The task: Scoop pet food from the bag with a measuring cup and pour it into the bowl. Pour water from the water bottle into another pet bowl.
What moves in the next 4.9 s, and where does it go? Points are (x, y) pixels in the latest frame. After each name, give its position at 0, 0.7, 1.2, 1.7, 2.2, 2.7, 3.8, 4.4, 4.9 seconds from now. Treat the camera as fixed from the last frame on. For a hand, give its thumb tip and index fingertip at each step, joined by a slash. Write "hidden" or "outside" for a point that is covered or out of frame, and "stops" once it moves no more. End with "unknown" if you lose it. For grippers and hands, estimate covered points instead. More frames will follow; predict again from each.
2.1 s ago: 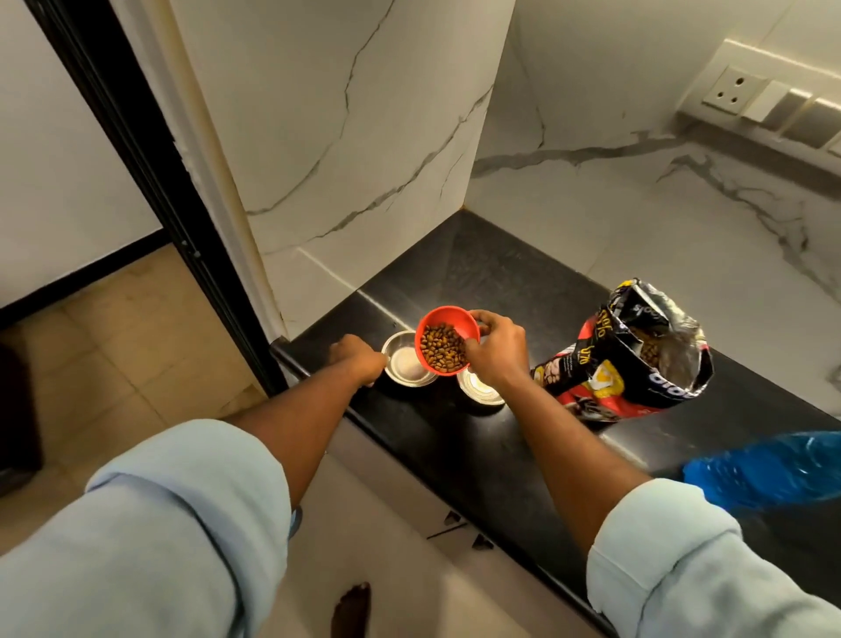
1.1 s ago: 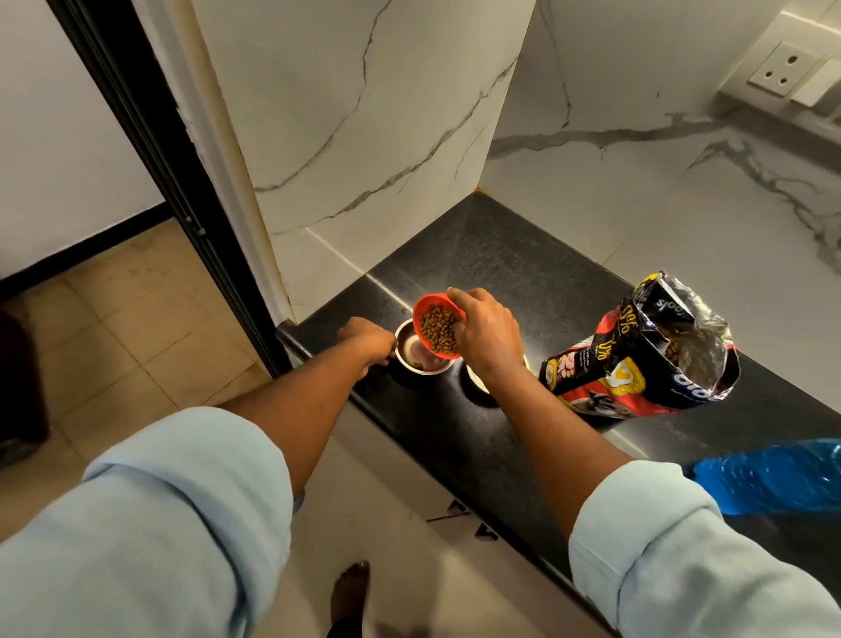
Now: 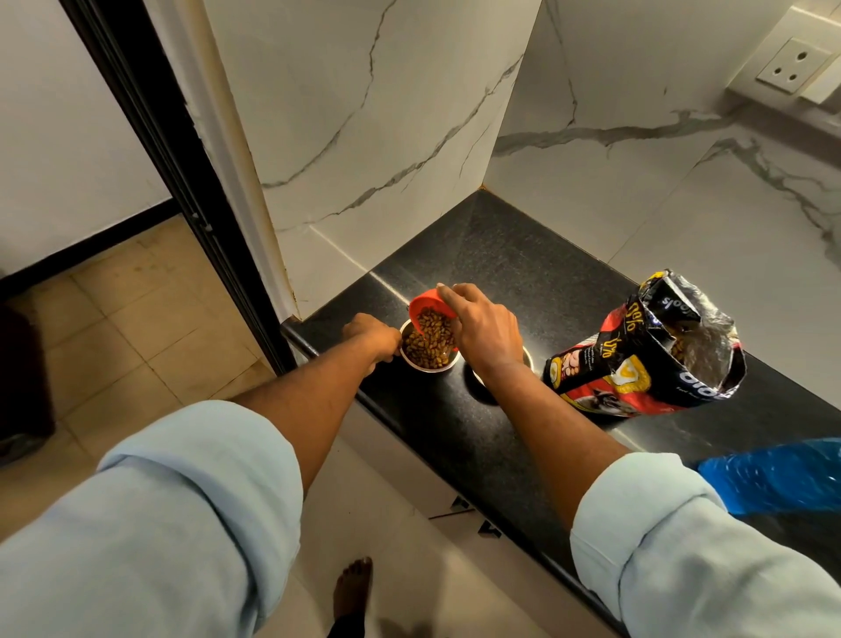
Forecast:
red plastic measuring cup: (431, 312) (431, 305) (438, 311) (444, 314) (446, 315) (553, 220) (686, 349) (690, 354) (694, 358)
blue plastic water bottle: (778, 478) (778, 478) (778, 478) (778, 478) (778, 478) (778, 478) (778, 478) (778, 478) (795, 463)
left hand: (391, 346)/(386, 342) (393, 341)/(387, 341) (391, 342)/(384, 340) (393, 347)/(386, 345) (395, 343)/(392, 347) (447, 270)/(431, 278) (651, 302)/(623, 319) (829, 334)/(789, 331) (798, 432)/(776, 434)
right hand: (455, 313)/(447, 281) (453, 321)/(445, 282) (455, 321)/(446, 283) (471, 312)/(460, 276) (471, 317)/(468, 283) (580, 239)/(587, 208) (710, 335)/(724, 333) outside outside

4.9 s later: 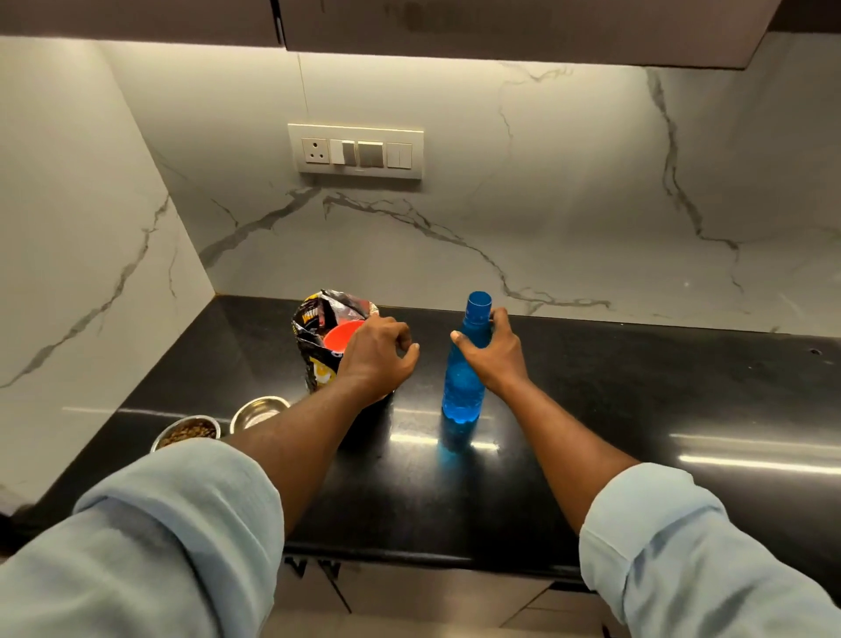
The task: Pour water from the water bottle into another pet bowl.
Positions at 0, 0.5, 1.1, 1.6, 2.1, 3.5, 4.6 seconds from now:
blue plastic water bottle: (467, 364) (442, 399) (359, 443) (342, 448) (349, 447) (362, 474) (355, 477)
left hand: (413, 346)/(403, 355) (348, 347)/(329, 339) (227, 409)/(225, 418) (216, 439)/(206, 445) (228, 430)/(230, 435) (244, 448)/(236, 446) (241, 455)/(231, 450)
right hand: (455, 333)/(477, 322) (413, 349)/(427, 340) (278, 401)/(303, 391) (258, 409)/(280, 392) (276, 420)/(293, 393) (280, 433)/(305, 416) (277, 435)/(303, 418)

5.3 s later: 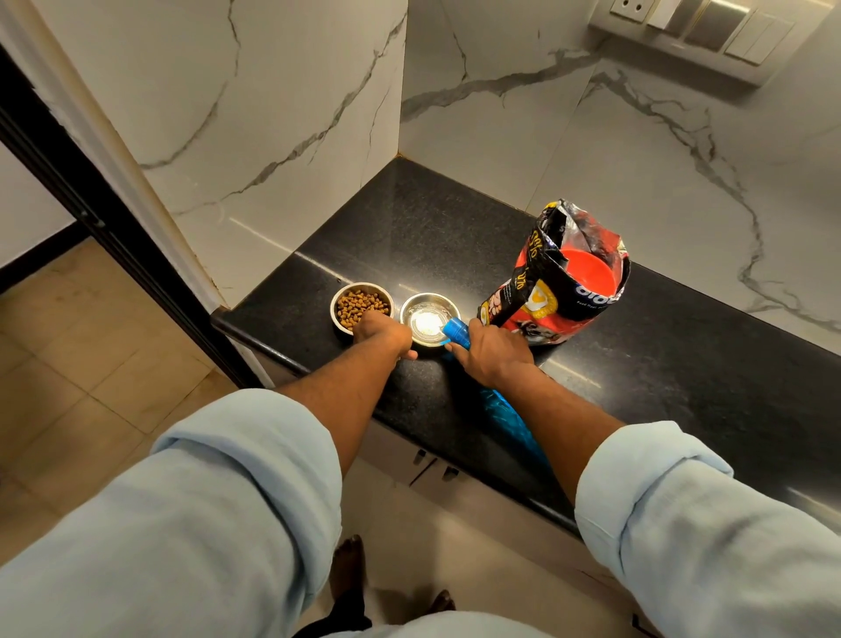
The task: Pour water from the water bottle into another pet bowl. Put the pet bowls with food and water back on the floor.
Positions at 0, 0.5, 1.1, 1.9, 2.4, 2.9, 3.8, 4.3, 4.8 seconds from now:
blue plastic water bottle: (507, 410) (506, 403) (524, 368) (646, 362) stops
left hand: (401, 336)/(387, 329) (406, 332)/(392, 332) (428, 298)/(414, 304) (540, 303)/(530, 311) (544, 316)/(531, 322) (513, 325)/(504, 329) (385, 336)/(385, 341) (333, 331)/(322, 332) (338, 324)/(337, 326)
right hand: (450, 341)/(474, 332) (450, 329)/(474, 325) (496, 271)/(517, 283) (717, 279)/(707, 291) (702, 305)/(705, 304) (667, 349)/(698, 368) (473, 369)/(483, 357) (450, 335)/(470, 332) (452, 334)/(461, 328)

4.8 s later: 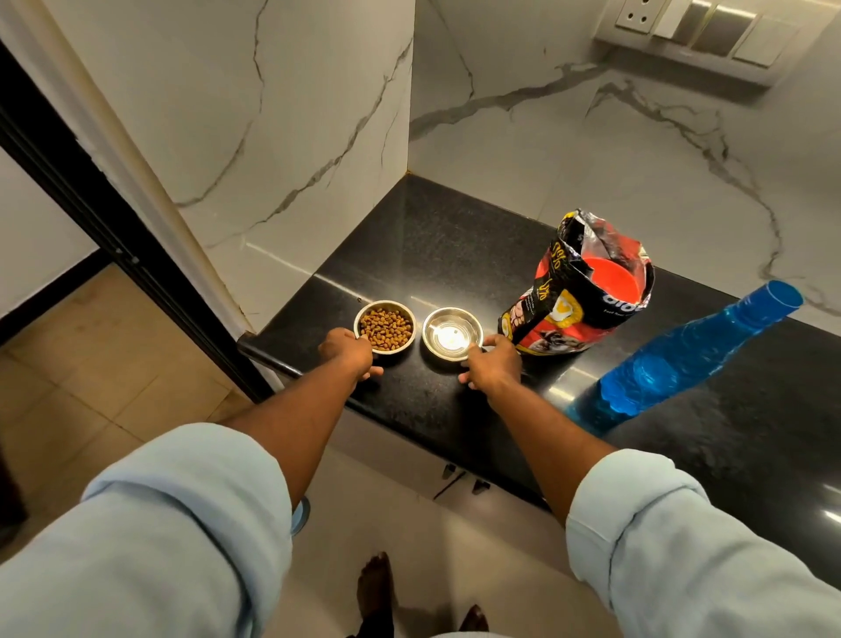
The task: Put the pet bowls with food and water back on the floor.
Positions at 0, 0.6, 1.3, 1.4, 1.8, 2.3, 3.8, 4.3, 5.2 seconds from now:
steel pet bowl: (385, 328) (385, 334) (360, 359) (352, 370) (311, 414) (223, 503) (233, 574) (249, 567) (257, 556)
steel pet bowl: (452, 334) (452, 342) (432, 371) (425, 381) (399, 421) (301, 480) (276, 529) (280, 527) (274, 520)
left hand: (361, 343)/(361, 346) (362, 349)/(359, 348) (334, 383)/(332, 380) (326, 395)/(323, 389) (287, 446)/(290, 446) (193, 540)/(193, 537) (227, 599)/(225, 602) (243, 587)/(244, 590) (254, 573)/(253, 580)
right hand: (475, 348)/(484, 341) (477, 358)/(482, 349) (459, 374)/(460, 359) (454, 380)/(452, 364) (429, 403)/(425, 394) (346, 449)/(338, 443) (308, 509)/(305, 500) (300, 510)/(300, 505) (294, 504)/(295, 503)

